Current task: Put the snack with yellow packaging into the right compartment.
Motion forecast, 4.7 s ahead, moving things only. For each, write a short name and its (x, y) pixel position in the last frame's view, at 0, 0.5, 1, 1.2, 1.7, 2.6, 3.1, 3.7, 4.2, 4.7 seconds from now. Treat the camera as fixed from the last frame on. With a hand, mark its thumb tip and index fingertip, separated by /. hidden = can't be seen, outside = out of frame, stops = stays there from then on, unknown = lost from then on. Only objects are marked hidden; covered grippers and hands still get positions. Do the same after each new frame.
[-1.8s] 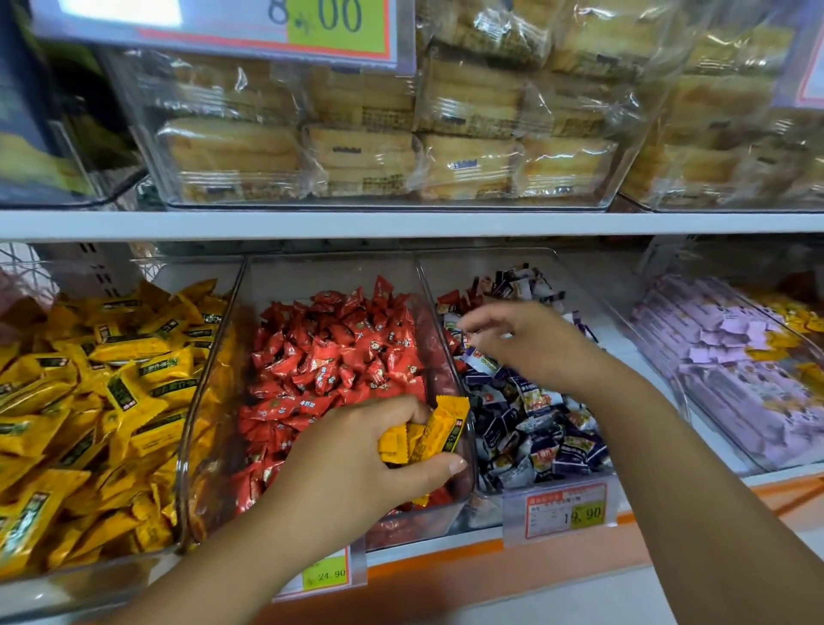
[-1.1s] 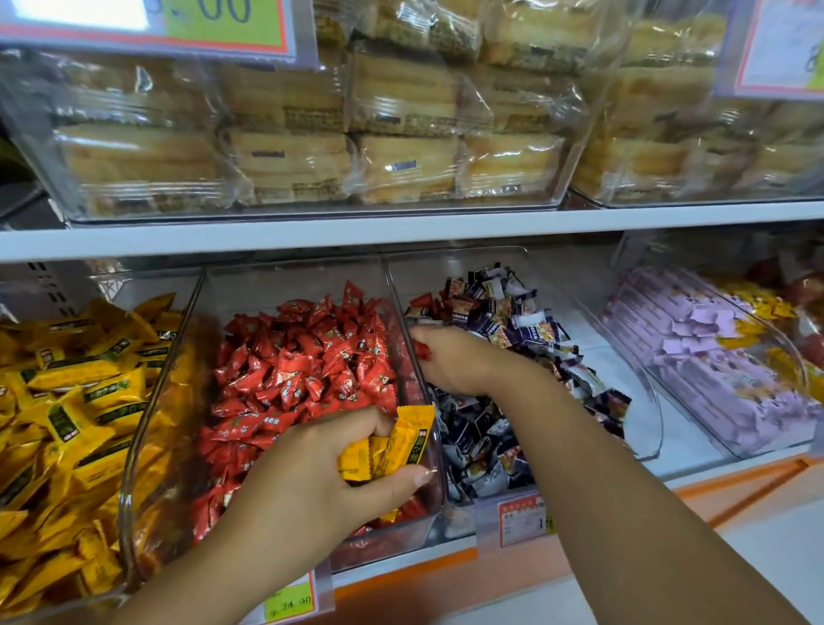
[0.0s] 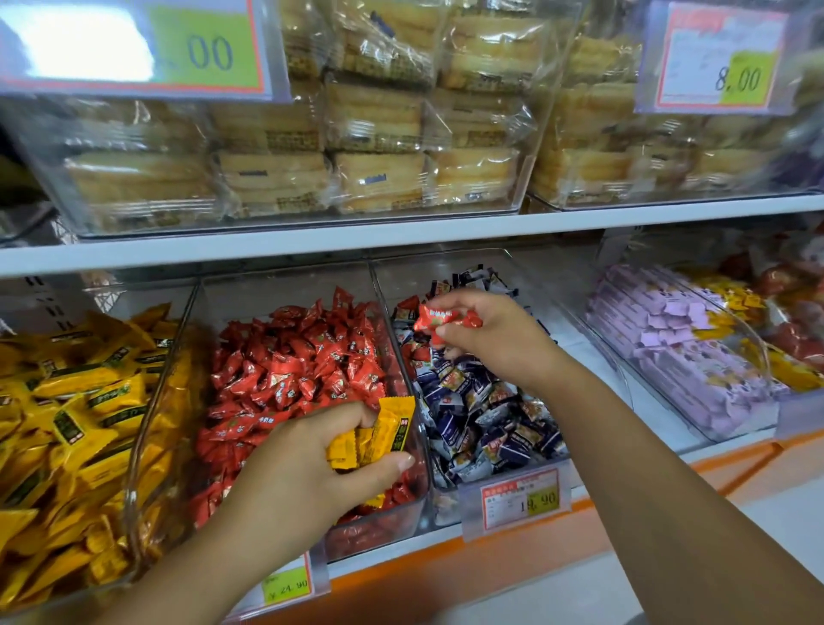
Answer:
bunch of yellow snack packets: (373, 437) (169, 398) (146, 378) (154, 377) hidden hidden hidden hidden hidden hidden
red wrapped candy: hidden hidden hidden hidden hidden (406, 359) (447, 318) hidden hidden hidden
red wrapped candy: hidden hidden hidden hidden hidden hidden hidden hidden (438, 357) (441, 312)
left hand: (413, 463)/(376, 452) (211, 415)/(173, 419) (158, 388)/(137, 327) (160, 377)/(154, 332) (242, 355)/(237, 328) (450, 423)/(406, 420) (446, 453)/(410, 430) stops
right hand: (437, 327)/(422, 305) (342, 333)/(325, 308) (329, 368)/(313, 359) (330, 365)/(315, 356) (372, 368)/(345, 350) (404, 374)/(393, 354) (446, 317)/(436, 311) (422, 361)/(416, 353) (426, 366)/(416, 360) (420, 315)/(414, 311)

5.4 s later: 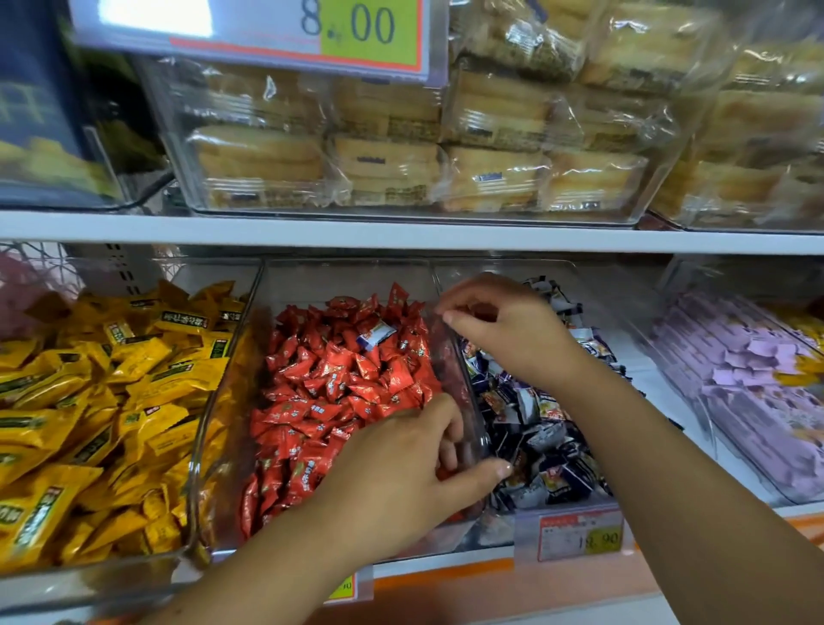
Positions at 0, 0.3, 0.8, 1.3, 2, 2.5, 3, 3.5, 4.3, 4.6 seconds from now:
small bunch of red wrapped candies: (479, 314) (479, 314) (479, 314) (479, 314) hidden hidden (480, 325) (534, 358) hidden hidden
left hand: (513, 471)/(464, 444) (485, 497)/(460, 449) (484, 501)/(472, 457) (487, 502)/(476, 457) (484, 509)/(481, 473) (485, 504)/(481, 471) (481, 495)/(475, 459) (469, 499)/(466, 470) stops
right hand: (442, 313)/(432, 309) (387, 333)/(360, 311) (534, 302)/(518, 292) (507, 308)/(487, 299) (477, 345)/(446, 316) (466, 355)/(456, 319) (480, 347)/(461, 320) (520, 353)/(512, 328) (448, 362)/(441, 334) (476, 348)/(473, 345)

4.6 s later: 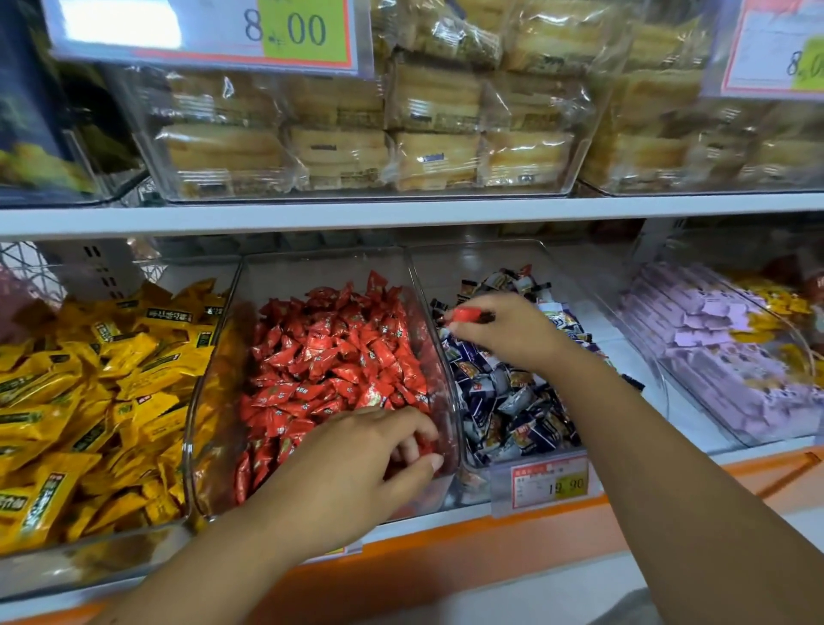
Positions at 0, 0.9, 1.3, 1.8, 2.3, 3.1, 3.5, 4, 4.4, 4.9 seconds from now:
red wrapped candy: hidden hidden hidden hidden (473, 337) (483, 332) (418, 291) hidden hidden hidden
left hand: (444, 457)/(443, 432) (445, 455)/(445, 426) (445, 452)/(446, 423) (447, 452)/(449, 419) (445, 453)/(448, 423) (446, 452)/(448, 422) (447, 452)/(448, 424) (497, 453)/(444, 414) (484, 447)/(440, 421) (486, 447)/(441, 421)
right hand: (448, 324)/(447, 322) (462, 325)/(452, 300) (462, 335)/(454, 324) (482, 340)/(467, 317) (502, 331)/(485, 312) (470, 338)/(467, 335) (405, 295)/(408, 250) (500, 439)/(494, 333) (477, 332)/(484, 286) (521, 404)/(534, 359)

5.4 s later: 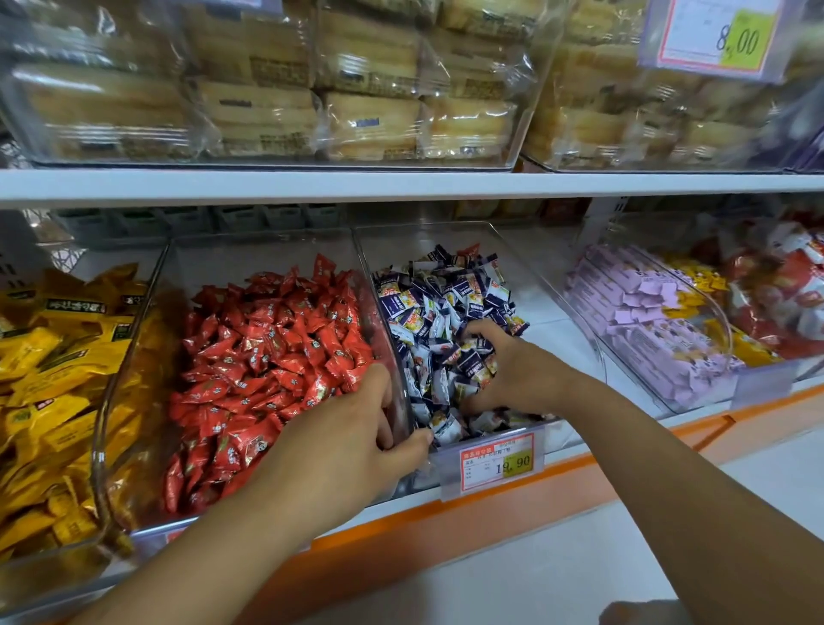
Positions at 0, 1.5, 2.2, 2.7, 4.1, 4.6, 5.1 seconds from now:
yellow snack packet: hidden hidden (500, 375) (500, 375) (474, 329) (449, 340) (368, 354)
left hand: (437, 433)/(392, 414) (436, 434)/(393, 410) (436, 434)/(392, 410) (437, 434)/(393, 412) (438, 437)/(391, 415) (408, 381)/(386, 385) (409, 366)/(394, 344)
right hand: (465, 408)/(459, 333) (466, 433)/(483, 370) (471, 358)/(470, 308) (457, 275)/(465, 229) (461, 308)/(464, 303) (430, 301)/(419, 298) (378, 320)/(375, 325)

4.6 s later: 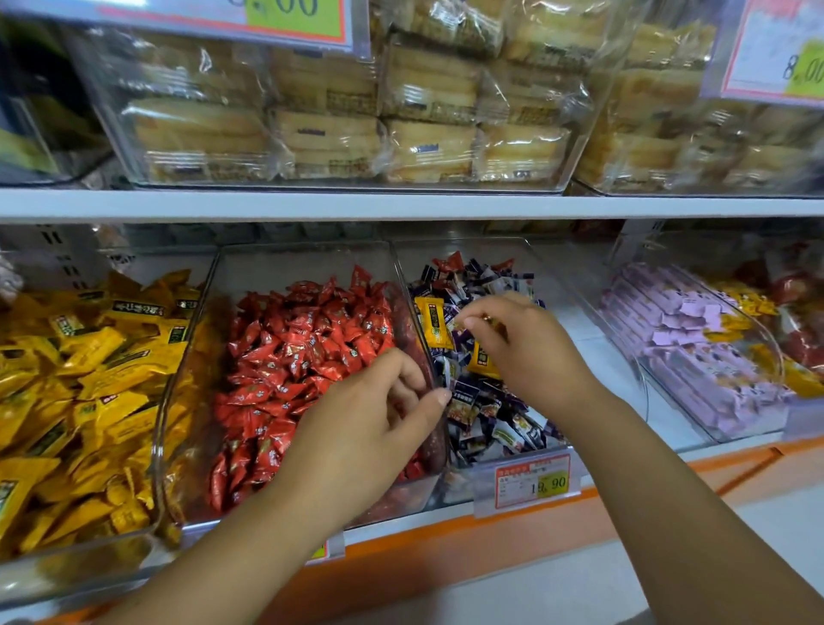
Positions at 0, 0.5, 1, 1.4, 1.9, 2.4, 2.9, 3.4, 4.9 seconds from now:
yellow snack packet: (484, 356) (411, 367) (364, 361) (391, 365) (369, 373) (382, 401) (382, 408) (385, 407) (390, 412)
yellow snack packet: (434, 322) (434, 322) (446, 330) (457, 330) (383, 362) (391, 389) (394, 398) stops
red wrapped candy: hidden hidden hidden hidden (502, 326) (502, 326) (502, 326) (484, 335) hidden
left hand: (448, 395)/(424, 398) (451, 381)/(434, 358) (387, 367)/(380, 366) (449, 380)/(434, 304) (400, 371)/(398, 355) (416, 403)/(428, 373) (416, 408)/(428, 388) (423, 410)/(431, 388) (430, 415)/(434, 390)
right hand: (467, 316)/(455, 312) (422, 335)/(418, 339) (440, 336)/(430, 302) (466, 333)/(479, 323) (503, 332)/(495, 293) (481, 336)/(475, 324) (483, 285)/(470, 264) (490, 340)/(487, 327) (451, 276)/(451, 257)

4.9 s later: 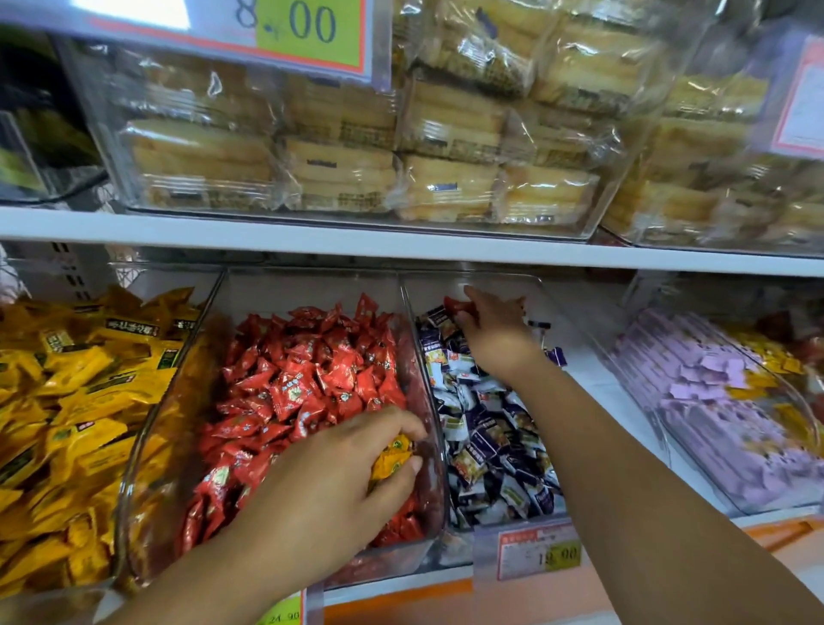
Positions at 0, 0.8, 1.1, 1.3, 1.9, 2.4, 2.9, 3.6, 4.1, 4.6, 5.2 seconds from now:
red wrapped candy: hidden hidden hidden hidden hidden (470, 345) (499, 411) (405, 357) hidden hidden hidden
red wrapped candies: hidden hidden hidden hidden hidden hidden hidden hidden (487, 323) (489, 335) (481, 385)
right hand: (461, 311)/(462, 292) (460, 341)/(483, 314) (471, 399)/(471, 361) (503, 326)/(507, 313) (471, 341)/(481, 304) (468, 394)/(465, 359) (520, 377)/(504, 354) (461, 340)/(456, 304) (484, 336)/(474, 309) (497, 340)/(471, 328) (484, 403)/(475, 357)

